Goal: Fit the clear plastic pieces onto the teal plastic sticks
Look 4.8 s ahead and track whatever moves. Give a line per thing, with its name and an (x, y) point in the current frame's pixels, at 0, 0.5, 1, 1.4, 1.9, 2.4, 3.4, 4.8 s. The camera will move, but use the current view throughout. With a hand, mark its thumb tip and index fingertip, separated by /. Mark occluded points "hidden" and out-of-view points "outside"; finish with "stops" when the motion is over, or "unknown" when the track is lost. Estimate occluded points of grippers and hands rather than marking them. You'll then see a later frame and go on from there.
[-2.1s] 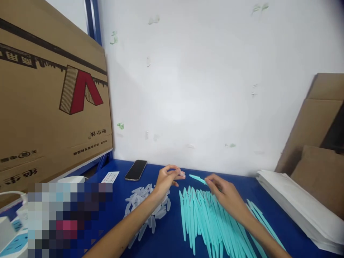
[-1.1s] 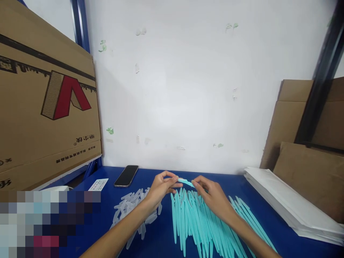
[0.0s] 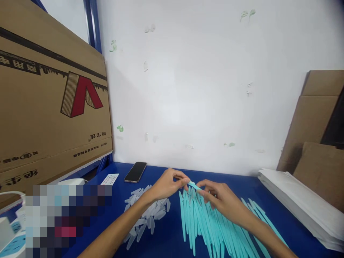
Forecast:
teal plastic stick: (202, 191) (245, 196) hidden hidden hidden hidden hidden hidden
clear plastic cap: (191, 184) (235, 187) hidden hidden hidden hidden hidden hidden
teal plastic stick: hidden hidden hidden hidden (243, 214) (234, 182) (207, 190) (210, 192)
clear plastic cap: hidden (169, 206) (175, 204) (177, 197) (181, 192) (182, 190) (193, 188) (197, 190)
left hand: (191, 178)/(193, 185) (170, 207)/(166, 202) (172, 206)/(169, 208) (171, 204)/(170, 204) (176, 195)/(176, 197) (180, 191)/(179, 197) (193, 188)/(195, 192) (197, 188)/(198, 195)
right hand: (200, 189)/(197, 190) (239, 197)/(245, 199) unknown

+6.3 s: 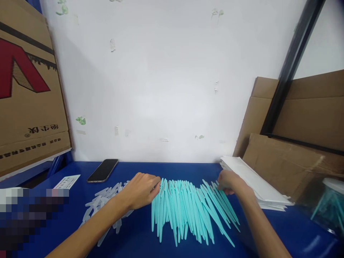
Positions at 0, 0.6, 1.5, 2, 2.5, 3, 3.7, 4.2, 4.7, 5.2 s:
teal plastic stick: hidden hidden hidden hidden hidden (201, 186) (199, 174) (184, 175) (179, 163) (177, 166)
clear plastic cap: hidden hidden (135, 186) (139, 185) (143, 181) (148, 173) (160, 179) (159, 177) (157, 176) (161, 177)
left hand: (158, 183)/(153, 192) (158, 184)/(152, 192) (137, 191)/(138, 189) (142, 188)/(141, 186) (145, 181)/(143, 186) (150, 172)/(150, 175) (163, 172)/(161, 177) (163, 171)/(159, 175) (158, 168)/(157, 173) (161, 171)/(158, 174)
right hand: (221, 189)/(220, 188) (212, 200)/(216, 201) (210, 188)/(209, 190) (204, 186)/(210, 192) (208, 186)/(207, 190) (200, 180)/(201, 178) (202, 170)/(202, 172) (190, 176)/(185, 172) (179, 164)/(177, 163) (178, 161)/(182, 159)

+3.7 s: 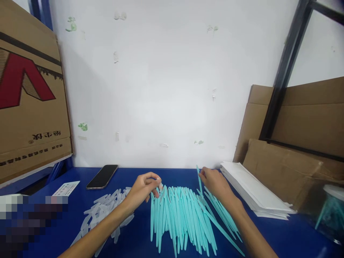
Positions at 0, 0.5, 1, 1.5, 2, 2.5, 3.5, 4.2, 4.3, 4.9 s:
teal plastic stick: (199, 181) (184, 181) (179, 170) (177, 172) (175, 175) (174, 177) (167, 178) (234, 201) (234, 206) hidden
clear plastic cap: (160, 186) (160, 184) (157, 182) (161, 184) (158, 176) (158, 175) (155, 172) (227, 189) hidden hidden
left hand: (163, 178)/(161, 183) (163, 177)/(159, 182) (159, 174)/(157, 179) (161, 177)/(158, 180) (157, 174)/(153, 176) (157, 173)/(155, 175) (154, 169)/(152, 172) (151, 176)/(153, 176) (152, 177)/(153, 177) (151, 179)/(153, 179)
right hand: (202, 176)/(202, 179) (190, 183)/(186, 178) (179, 170)/(177, 169) (178, 167)/(182, 165) (172, 173)/(178, 175) (172, 175)/(170, 175) (173, 176)/(161, 177) (229, 197)/(224, 191) (229, 199)/(227, 195) (215, 203)/(215, 205)

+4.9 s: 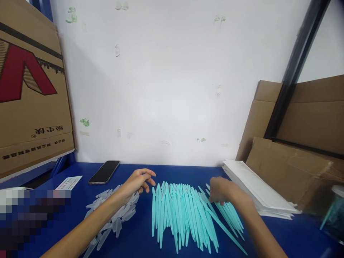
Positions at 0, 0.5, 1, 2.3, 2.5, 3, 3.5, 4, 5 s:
teal plastic stick: hidden hidden (211, 203) (188, 172) (182, 174) (179, 178) (178, 179) (177, 180) (174, 179)
clear plastic cap: hidden (138, 189) (135, 188) (140, 191) (147, 188) (156, 175) (162, 178) (165, 178) (163, 174)
left hand: (153, 175)/(155, 176) (140, 189)/(140, 189) (138, 198)/(137, 196) (144, 196)/(142, 195) (149, 190)/(148, 191) (159, 176)/(161, 175) (163, 178)/(166, 178) (164, 178)/(167, 176) (165, 176)/(167, 172)
right hand: (216, 201)/(217, 203) (217, 203)/(217, 207) (215, 205)/(217, 207) (185, 171)/(185, 176) (185, 171)/(186, 181) (181, 177)/(179, 179) (180, 179)/(178, 180) (178, 179)/(176, 181) (176, 179)/(174, 180)

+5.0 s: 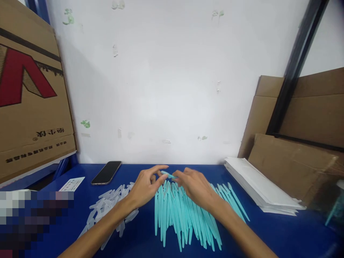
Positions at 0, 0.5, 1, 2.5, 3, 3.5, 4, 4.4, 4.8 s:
teal plastic stick: (175, 178) (219, 190) hidden hidden hidden hidden hidden hidden hidden
clear plastic cap: (164, 173) (209, 184) hidden hidden hidden hidden hidden hidden hidden
teal plastic stick: (228, 227) (228, 227) (232, 231) (178, 182) (177, 184) (179, 187) stops
clear plastic cap: hidden hidden (140, 192) (162, 174) (165, 176) (168, 183) stops
left hand: (166, 175)/(168, 171) (156, 179)/(156, 183) (135, 193)/(134, 197) (163, 168)/(160, 173) (166, 172)/(165, 178) (169, 180)/(169, 193) (167, 178)/(167, 189) (167, 178)/(167, 190) (165, 176)/(163, 187)
right hand: (178, 178)/(176, 179) (219, 192)/(219, 189) (217, 214)/(221, 214) (178, 181)/(175, 181) (177, 184)/(173, 182) (176, 187)/(172, 186) (176, 186)/(172, 185) (177, 185)/(177, 193) (175, 185)/(178, 189)

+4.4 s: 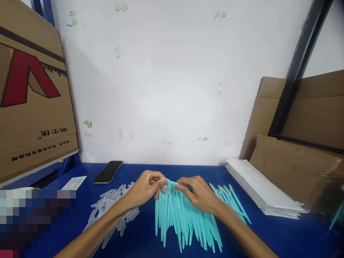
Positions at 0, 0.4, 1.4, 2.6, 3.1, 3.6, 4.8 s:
teal plastic stick: (180, 186) (179, 187) (225, 197) hidden hidden hidden hidden
clear plastic cap: (168, 181) (169, 181) (218, 188) hidden hidden hidden hidden
teal plastic stick: hidden hidden hidden (213, 195) (190, 180) (183, 185) (183, 188)
clear plastic cap: hidden hidden (143, 185) (153, 180) (164, 178) (170, 184) (172, 185)
left hand: (168, 178)/(168, 190) (166, 176)/(164, 187) (142, 187)/(142, 187) (154, 181)/(152, 184) (163, 181)/(166, 177) (163, 184)/(167, 183) (166, 187)/(170, 185)
right hand: (178, 185)/(178, 193) (176, 185)/(179, 189) (219, 190)/(227, 196) (209, 191)/(211, 192) (187, 178)/(183, 177) (180, 186)/(175, 184) (177, 187)/(178, 190)

